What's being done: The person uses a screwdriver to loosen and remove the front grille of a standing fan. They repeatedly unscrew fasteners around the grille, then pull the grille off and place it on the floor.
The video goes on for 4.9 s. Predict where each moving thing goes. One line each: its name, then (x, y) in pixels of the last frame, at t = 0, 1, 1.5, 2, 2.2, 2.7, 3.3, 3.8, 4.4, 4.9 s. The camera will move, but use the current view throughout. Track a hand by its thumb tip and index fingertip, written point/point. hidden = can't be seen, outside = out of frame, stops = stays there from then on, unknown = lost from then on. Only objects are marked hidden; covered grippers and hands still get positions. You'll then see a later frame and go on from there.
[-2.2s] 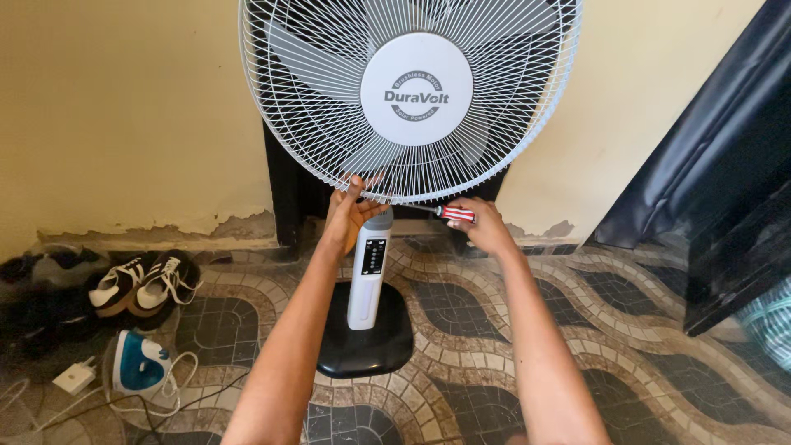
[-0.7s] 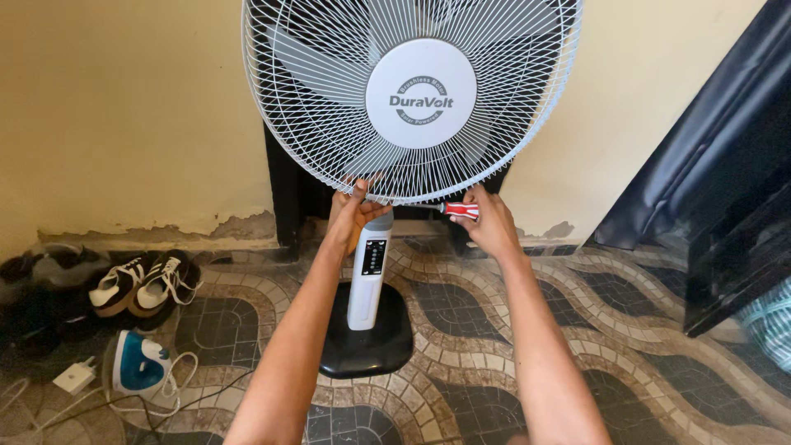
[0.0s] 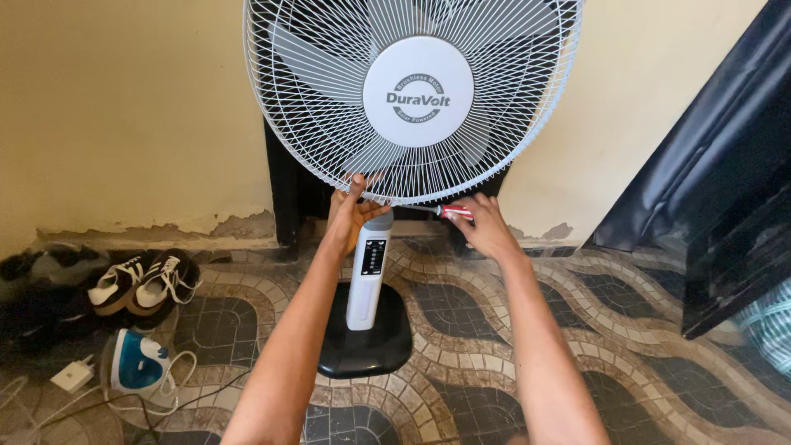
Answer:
red and white striped screwdriver: (450, 211) (450, 210) (451, 206) (456, 217) (485, 217) (546, 154) (549, 157) (563, 168) (655, 296) (615, 340)
white front fan grille with rim: (417, 83) (417, 83) (417, 83) (417, 83) (417, 83) (413, 86) (413, 80) (456, 103) (626, 257) (557, 296)
left hand: (357, 177)/(364, 170) (357, 176)/(362, 169) (360, 176)/(366, 171) (359, 177)/(367, 171) (359, 177)/(356, 165) (323, 127)/(263, 111) (318, 119)/(254, 112) (360, 147)/(268, 103) (484, 265)/(464, 223) (474, 296)/(471, 278)
right hand: (450, 218)/(457, 205) (448, 219)/(462, 201) (451, 218)/(466, 198) (459, 231)/(479, 212) (470, 226)/(485, 223) (511, 157)/(520, 143) (508, 156)/(518, 142) (532, 174)/(542, 165) (681, 266)/(666, 256) (657, 295)/(644, 290)

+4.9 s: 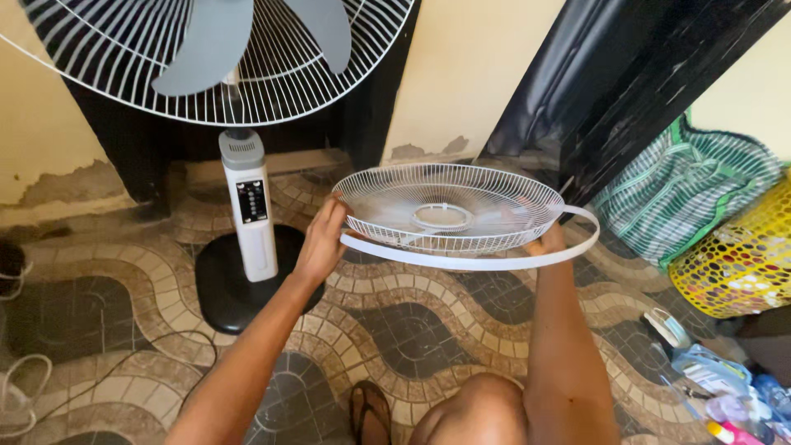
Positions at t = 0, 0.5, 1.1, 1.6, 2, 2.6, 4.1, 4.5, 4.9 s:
red and white striped screwdriver: (500, 248) (483, 274) (477, 298) (473, 316) (467, 320) (345, 281) (305, 400) hidden hidden
white front fan grille with rim: (445, 215) (427, 230) (404, 265) (393, 295) (392, 298) (389, 318) stops
left hand: (355, 231)/(347, 213) (360, 243)/(356, 230) (355, 287)/(360, 282) (351, 337)/(357, 329) (341, 358)/(356, 345) (239, 311)/(243, 306) (210, 237)/(208, 226) (35, 133)/(19, 118) outside
right hand: (534, 197)/(524, 194) (486, 254)/(480, 252) (466, 293)/(459, 291) (460, 314)/(461, 314) (457, 321)/(465, 316) (346, 289)/(350, 280) (335, 205)/(338, 199) (287, 199)/(284, 190) (263, 68)/(273, 44)

